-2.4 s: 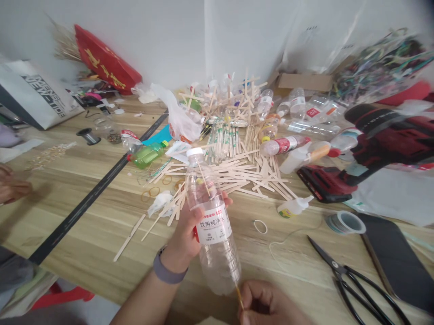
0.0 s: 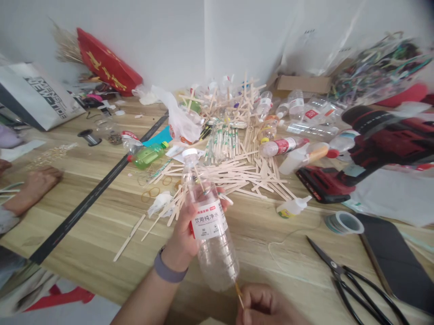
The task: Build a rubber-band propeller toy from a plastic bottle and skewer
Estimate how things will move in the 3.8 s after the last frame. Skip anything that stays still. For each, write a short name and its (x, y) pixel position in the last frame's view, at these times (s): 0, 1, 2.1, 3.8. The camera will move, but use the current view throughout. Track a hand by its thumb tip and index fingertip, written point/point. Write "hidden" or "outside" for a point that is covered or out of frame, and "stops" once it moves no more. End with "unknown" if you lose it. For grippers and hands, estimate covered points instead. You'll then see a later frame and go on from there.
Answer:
clear plastic bottle with skewer and propeller: (210, 224) (206, 240) (203, 238) (192, 236)
white plastic pull ring on string: hidden (268, 228) (306, 242) (365, 249)
left hand: (197, 202)/(211, 187) (211, 214)/(226, 200) (208, 216)/(220, 204) (196, 210)/(209, 203)
right hand: (238, 316)/(245, 317) (278, 227)/(268, 240) (308, 233)/(306, 257) (368, 233)/(367, 264)

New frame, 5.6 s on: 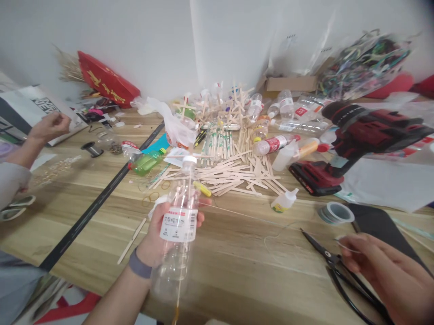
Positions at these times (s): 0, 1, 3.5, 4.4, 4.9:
clear plastic bottle with skewer and propeller: (178, 226) (206, 209) (207, 215) (194, 246) (189, 238)
white plastic pull ring on string: hidden (249, 225) hidden (301, 248) (301, 245)
left hand: (169, 202)/(197, 196) (196, 196)/(200, 182) (196, 195)/(204, 183) (194, 242)/(209, 208) (187, 238)/(202, 203)

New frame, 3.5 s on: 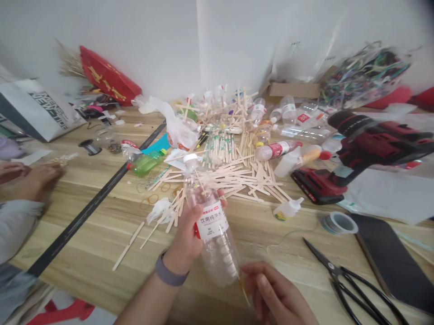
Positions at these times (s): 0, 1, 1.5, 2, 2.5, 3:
clear plastic bottle with skewer and propeller: (211, 223) (198, 258) (193, 249) (196, 249) (201, 250) (199, 253)
white plastic pull ring on string: hidden (306, 260) (307, 257) (308, 253) (259, 244) (273, 243)
left hand: (201, 202)/(209, 188) (200, 254)/(213, 216) (191, 249)/(206, 210) (201, 244)/(212, 210) (207, 248)/(215, 213) (202, 244)/(213, 211)
right hand: (254, 272)/(239, 278) (324, 255)/(317, 288) unknown

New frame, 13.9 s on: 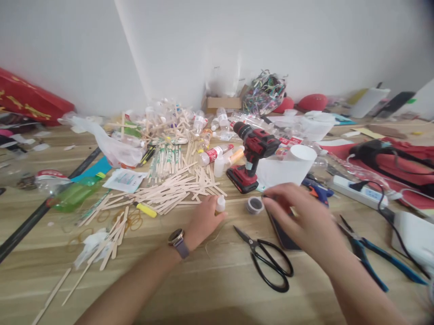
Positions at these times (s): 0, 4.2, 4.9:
clear plastic bottle with red-and-white label: hidden (203, 242) (174, 292)
left hand: (224, 214)/(222, 203) (160, 265)/(169, 221) (182, 318)/(186, 265)
right hand: (263, 205)/(265, 196) (217, 283)/(209, 240) (194, 256)/(202, 263)

